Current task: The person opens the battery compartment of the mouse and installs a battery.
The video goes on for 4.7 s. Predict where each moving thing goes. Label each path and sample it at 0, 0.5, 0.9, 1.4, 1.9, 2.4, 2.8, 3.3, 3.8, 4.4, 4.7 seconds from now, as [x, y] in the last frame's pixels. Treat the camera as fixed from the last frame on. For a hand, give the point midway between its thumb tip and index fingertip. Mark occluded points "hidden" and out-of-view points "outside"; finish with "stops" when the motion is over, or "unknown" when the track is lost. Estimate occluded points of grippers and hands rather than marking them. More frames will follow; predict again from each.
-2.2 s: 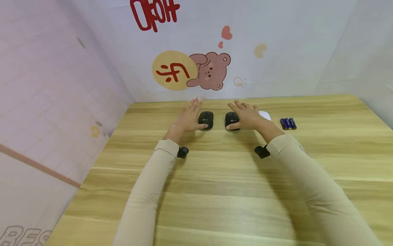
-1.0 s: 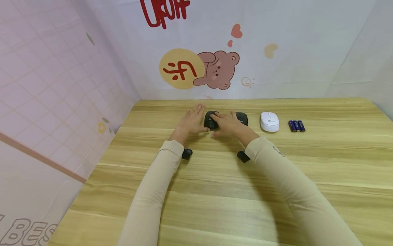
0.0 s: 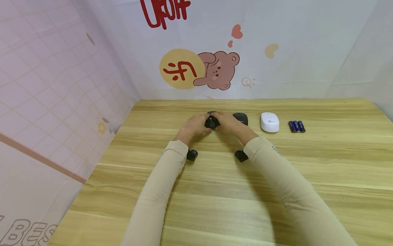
black wireless mouse: [212, 121] [212, 120] [216, 113] [225, 112] [230, 118] [235, 127] stops
black battery cover: hidden hidden hidden hidden [233, 107] [238, 114] stops
left hand: [212, 122] [211, 120] [213, 115] [222, 114] [229, 112] [234, 120] stops
right hand: [214, 121] [213, 119] [220, 113] [231, 112] [236, 113] [241, 121] [242, 121] [243, 117] stops

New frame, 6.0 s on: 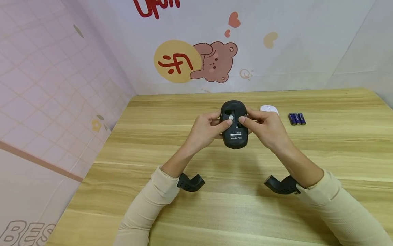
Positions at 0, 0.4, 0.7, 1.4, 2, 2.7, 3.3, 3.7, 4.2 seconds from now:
black wireless mouse: [235, 127] [235, 128] [236, 128] [237, 130] [239, 130] [239, 131] [229, 135] [210, 145] [194, 152]
black battery cover: [238, 107] [238, 105] [240, 104] [242, 103] [245, 102] [245, 100] [247, 85] [232, 95] [215, 111]
left hand: [232, 117] [232, 117] [232, 117] [233, 118] [235, 119] [236, 119] [225, 123] [207, 134] [191, 143]
right hand: [241, 112] [242, 111] [242, 112] [244, 114] [246, 115] [246, 111] [246, 98] [232, 105] [218, 116]

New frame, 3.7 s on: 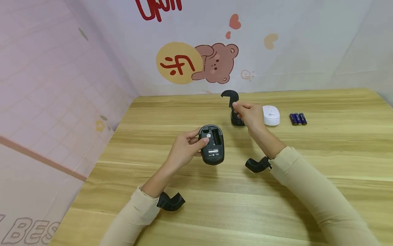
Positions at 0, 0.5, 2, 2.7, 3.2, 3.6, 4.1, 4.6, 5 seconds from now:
black wireless mouse: [211, 144] [196, 152] [194, 152] [203, 151] [211, 153] stops
black battery cover: [232, 95] [216, 112] [211, 121] stops
blue AA battery: [293, 120] [293, 120] [293, 120] [293, 120] [293, 120] [293, 120] [291, 118] [289, 109] [285, 106]
left hand: [208, 134] [192, 142] [190, 142] [199, 142] [207, 143] stops
right hand: [233, 105] [220, 116] [218, 128] [243, 103] [277, 101] [291, 111] [294, 119] [290, 109] [286, 105]

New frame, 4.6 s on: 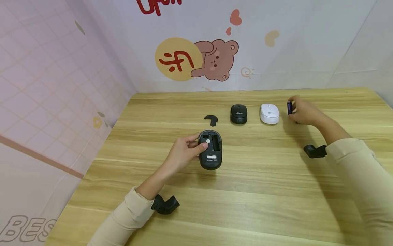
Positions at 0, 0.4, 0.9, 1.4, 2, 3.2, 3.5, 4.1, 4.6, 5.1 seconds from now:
black wireless mouse: [210, 150] [211, 150] [212, 149] [213, 148] [214, 149] [217, 149] stops
blue AA battery: [290, 107] [286, 104] [275, 103] [262, 105] [251, 111] [240, 120] [239, 120] [233, 124] [229, 126] [227, 130]
right hand: [290, 108] [286, 104] [275, 100] [264, 100] [252, 104] [240, 113] [239, 114] [234, 117] [229, 120] [227, 124]

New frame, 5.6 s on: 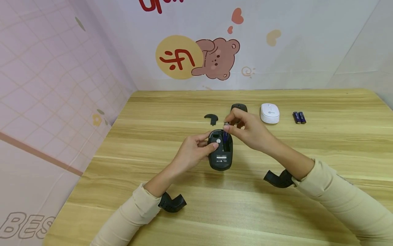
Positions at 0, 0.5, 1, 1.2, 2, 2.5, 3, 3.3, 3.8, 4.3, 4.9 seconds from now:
right hand: [225, 127] [225, 131] [226, 131] [225, 132] stops

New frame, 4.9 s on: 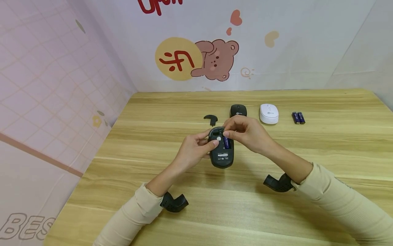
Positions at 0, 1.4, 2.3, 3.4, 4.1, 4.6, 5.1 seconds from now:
black wireless mouse: [221, 147] [223, 147] [222, 146] [210, 138] [199, 126] [196, 122] [190, 116]
blue AA battery: [227, 141] [229, 141] [228, 141] [214, 131] [204, 121] [199, 116] [194, 111]
left hand: [218, 136] [219, 136] [217, 134] [205, 128] [194, 118] [190, 113] [185, 108]
right hand: [226, 135] [227, 135] [226, 131] [235, 129] stops

